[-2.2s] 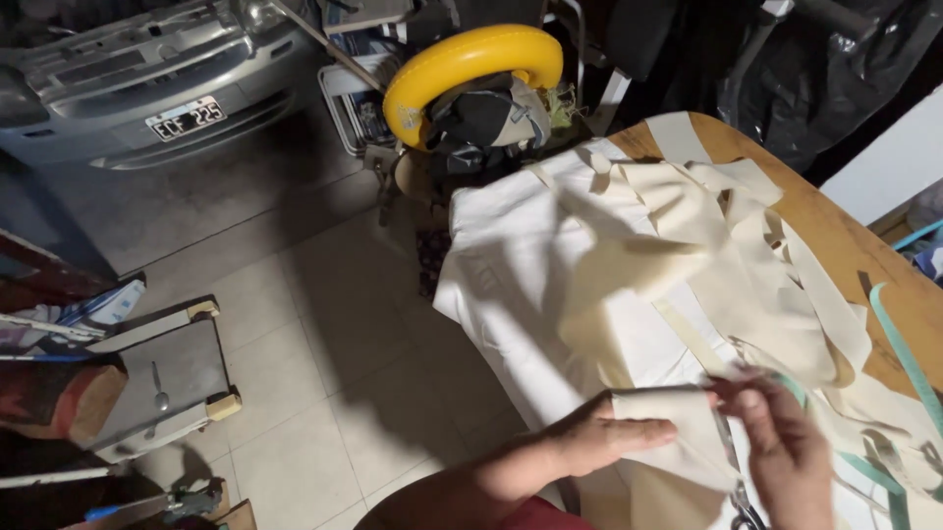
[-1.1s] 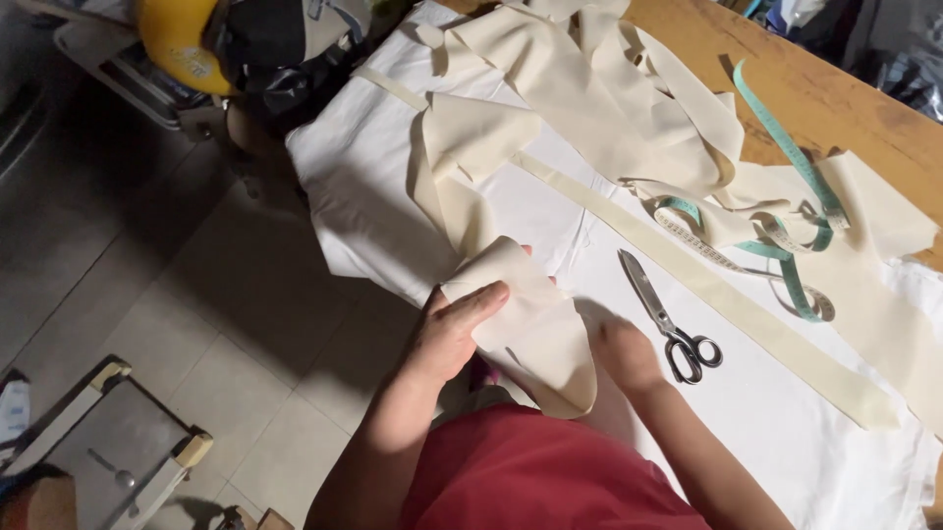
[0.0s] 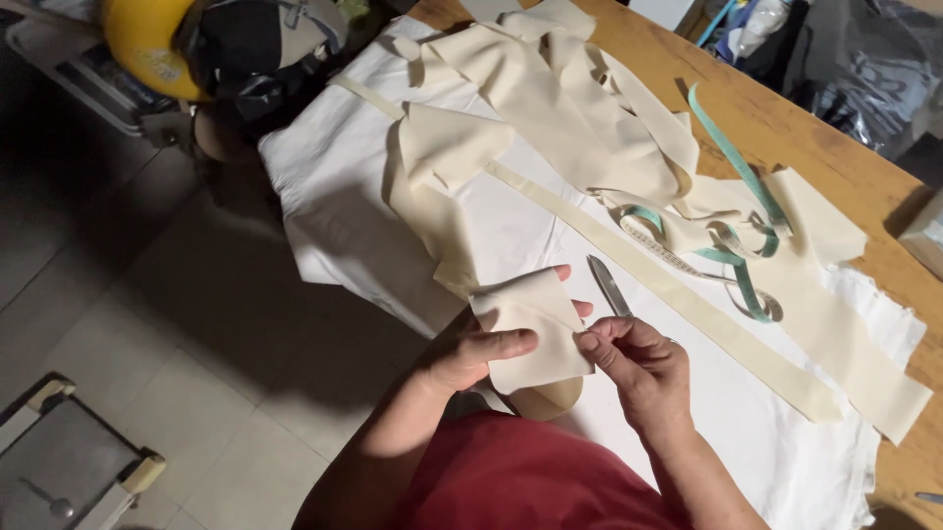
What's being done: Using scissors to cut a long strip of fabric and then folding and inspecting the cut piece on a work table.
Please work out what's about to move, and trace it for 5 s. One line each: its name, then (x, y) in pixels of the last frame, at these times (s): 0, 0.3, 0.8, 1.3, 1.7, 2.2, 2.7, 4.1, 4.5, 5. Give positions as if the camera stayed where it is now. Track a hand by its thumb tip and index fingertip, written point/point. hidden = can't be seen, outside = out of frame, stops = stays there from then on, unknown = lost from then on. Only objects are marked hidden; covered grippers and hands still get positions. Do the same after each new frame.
wide cream tie-shaped fabric piece: (530, 317) (527, 336) (524, 289) (518, 285) (524, 285) (525, 284) (521, 287) (525, 279) (530, 280) (535, 309)
large black-handled scissors: (614, 297) (614, 297) (634, 329) (628, 332) (646, 374) (615, 368) (612, 359) (615, 360) (622, 362) (659, 378)
left hand: (526, 337)/(564, 272) (552, 328)/(547, 284) (562, 313)/(550, 276) (554, 312)/(541, 274) (549, 303)/(537, 284) (561, 315)/(568, 308) (563, 316)/(555, 292) (568, 310)/(560, 280) (571, 306)/(559, 277) (544, 284)/(543, 255)
right hand: (586, 342)/(590, 343) (571, 338)/(577, 332) (663, 372)/(677, 347) (635, 364)/(643, 347) (622, 419)/(634, 377) (593, 424)/(617, 369) (591, 412)/(616, 365) (586, 400)/(616, 376) (587, 392)/(613, 384) (655, 405)/(679, 407)

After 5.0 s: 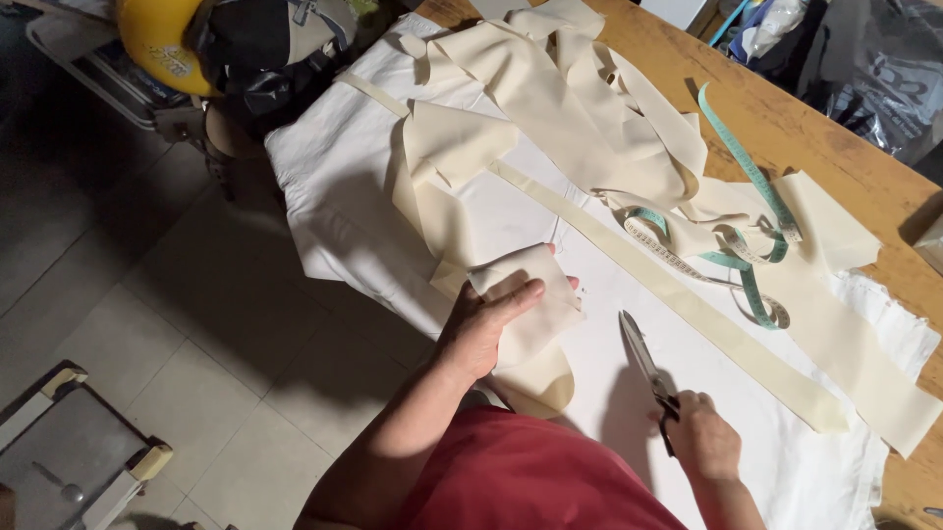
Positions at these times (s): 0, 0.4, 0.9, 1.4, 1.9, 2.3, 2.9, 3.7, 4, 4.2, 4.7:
wide cream tie-shaped fabric piece: (530, 309) (560, 313) (548, 306) (552, 288) (556, 296) (556, 284) (559, 285) (553, 279) (560, 284) stops
large black-handled scissors: (657, 383) (669, 384) (669, 384) (669, 384) (669, 384) (671, 392) (666, 374) (651, 397) (657, 401) (659, 405) (655, 396)
left hand: (539, 285)/(540, 256) (549, 295)/(589, 272) (526, 299)/(536, 279) (565, 309)/(589, 256) (570, 322)/(532, 337) (575, 318)/(570, 316) (574, 308)/(589, 286) (574, 303)/(592, 279) (580, 314)/(588, 271) (578, 315)/(589, 283) (584, 312)/(595, 274)
right hand: (655, 409)/(679, 412) (612, 376)/(626, 322) (591, 399)/(613, 407) (581, 406)/(594, 361) (580, 393)/(587, 388) (687, 426)/(698, 405) (648, 422)/(649, 405) (610, 438)/(634, 386) (611, 439)/(637, 393) (616, 441)/(639, 416) (613, 436)/(633, 416)

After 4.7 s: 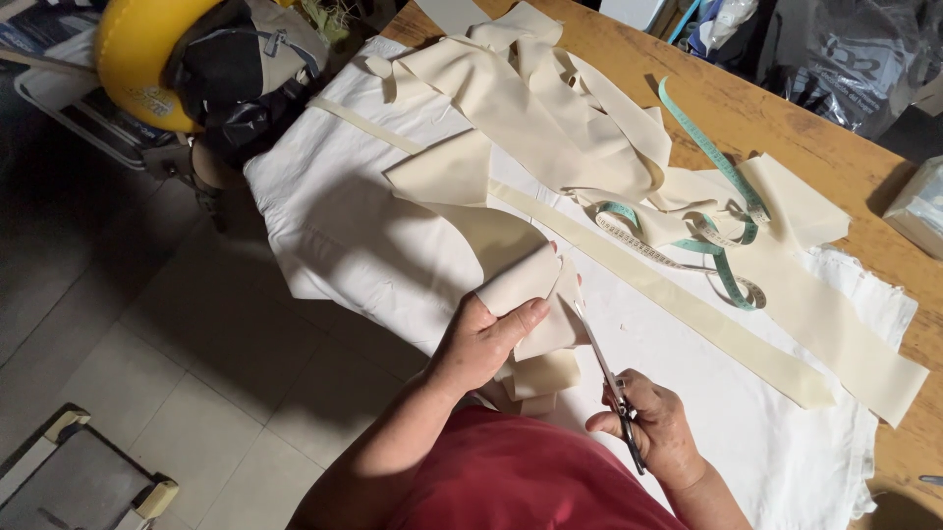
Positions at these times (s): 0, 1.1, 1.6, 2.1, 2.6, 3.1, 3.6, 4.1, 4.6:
wide cream tie-shaped fabric piece: (523, 281) (525, 283) (522, 281) (527, 288) (530, 291) (531, 296) stops
left hand: (544, 305)/(554, 268) (548, 310)/(557, 280) (548, 307)/(551, 266) (555, 316)/(559, 299) (554, 315)/(557, 273) (557, 321)/(561, 297) (556, 323)/(561, 287) (555, 326)/(558, 288) (556, 331)/(559, 296)
right hand: (594, 428)/(613, 406) (588, 423)/(613, 397) (591, 422)/(613, 396) (588, 417)/(615, 390) (585, 408)/(610, 396) (586, 417)/(611, 395) (582, 407)/(609, 399) stops

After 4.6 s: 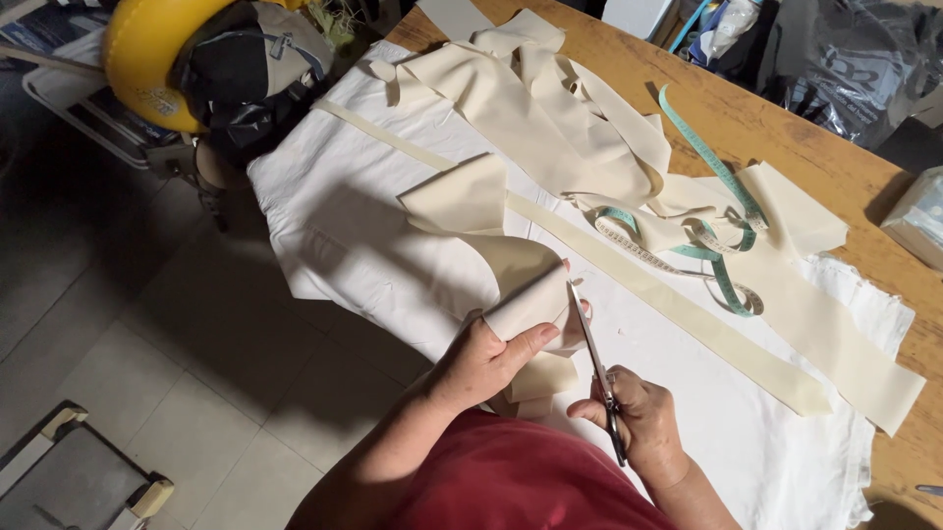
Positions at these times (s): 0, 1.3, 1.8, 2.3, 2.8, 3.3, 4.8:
wide cream tie-shaped fabric piece: (529, 302) (522, 292) (523, 255) (505, 241) (318, 324) (256, 286) (428, 138)
large black-handled scissors: (601, 375) (658, 369) outside outside (724, 441) stops
left hand: (553, 331)/(557, 297) (544, 318)/(550, 257) (570, 284)/(571, 253) (551, 273)/(534, 198) (341, 353)/(323, 304) (225, 290)/(209, 249) (176, 4)/(214, 13)
right hand: (574, 411)/(601, 406) (617, 400)/(622, 403) outside outside (680, 405)/(687, 385) (595, 325)/(598, 322) (791, 430)/(771, 414)

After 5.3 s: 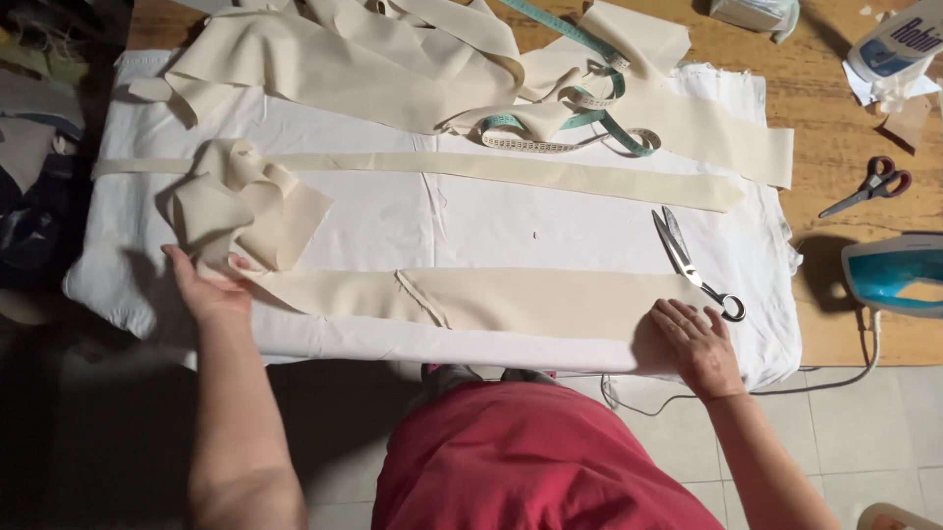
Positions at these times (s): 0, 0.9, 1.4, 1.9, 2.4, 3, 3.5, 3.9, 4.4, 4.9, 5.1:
wide cream tie-shaped fabric piece: (376, 293) (369, 293) (336, 291) (345, 280) (414, 284) (381, 278) (381, 278) (381, 278) (433, 278) (406, 278) (412, 283)
large black-handled scissors: (691, 272) (691, 272) (691, 272) (691, 272) (691, 272) (710, 277) (739, 202) (706, 140) (698, 146) stops
left hand: (164, 244)/(202, 232) (281, 298)/(232, 298) (238, 270)/(218, 274) (413, 282)/(409, 248) (407, 270)/(397, 264) (601, 304)/(614, 266) (621, 316)/(623, 272) (622, 316)/(620, 271) (438, 266)/(437, 239) (402, 265)/(392, 261) (414, 260)/(402, 245)
right hand: (672, 333)/(656, 310) (569, 254)/(578, 252) (720, 355)/(730, 364) (679, 301)/(686, 289) (671, 294)/(680, 290) (698, 308)/(718, 293) (727, 222)/(745, 212) (709, 173)/(717, 155) (672, 281)/(688, 274) (706, 276)/(717, 273) (715, 270)/(740, 251)

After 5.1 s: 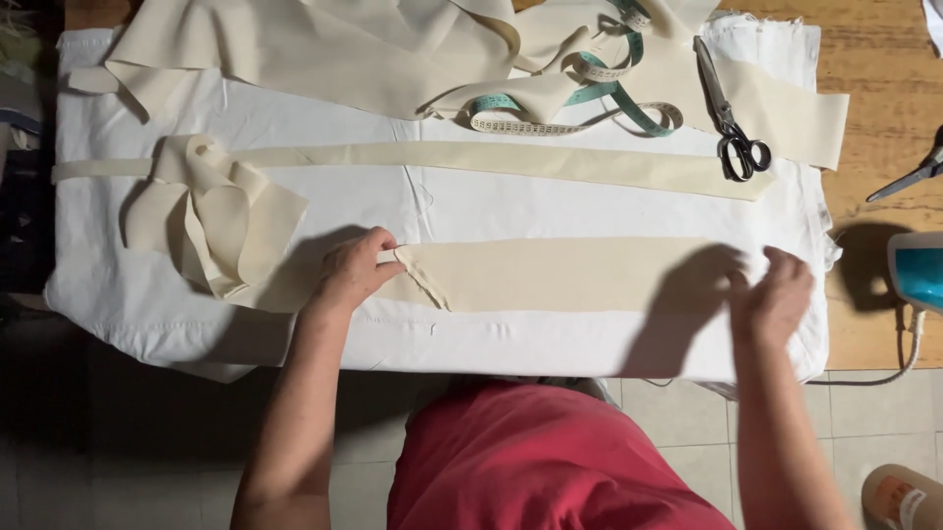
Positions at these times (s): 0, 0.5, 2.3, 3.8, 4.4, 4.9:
wide cream tie-shaped fabric piece: (405, 280) (385, 270) hidden (383, 253) (392, 258) (393, 272)
left hand: (400, 268)/(387, 251) (313, 283)/(299, 256) unknown
right hand: (738, 271)/(769, 250) (543, 324)/(559, 273) (551, 321)/(561, 272) (545, 318)/(561, 268) (547, 317)/(560, 268) (586, 292)/(589, 255)

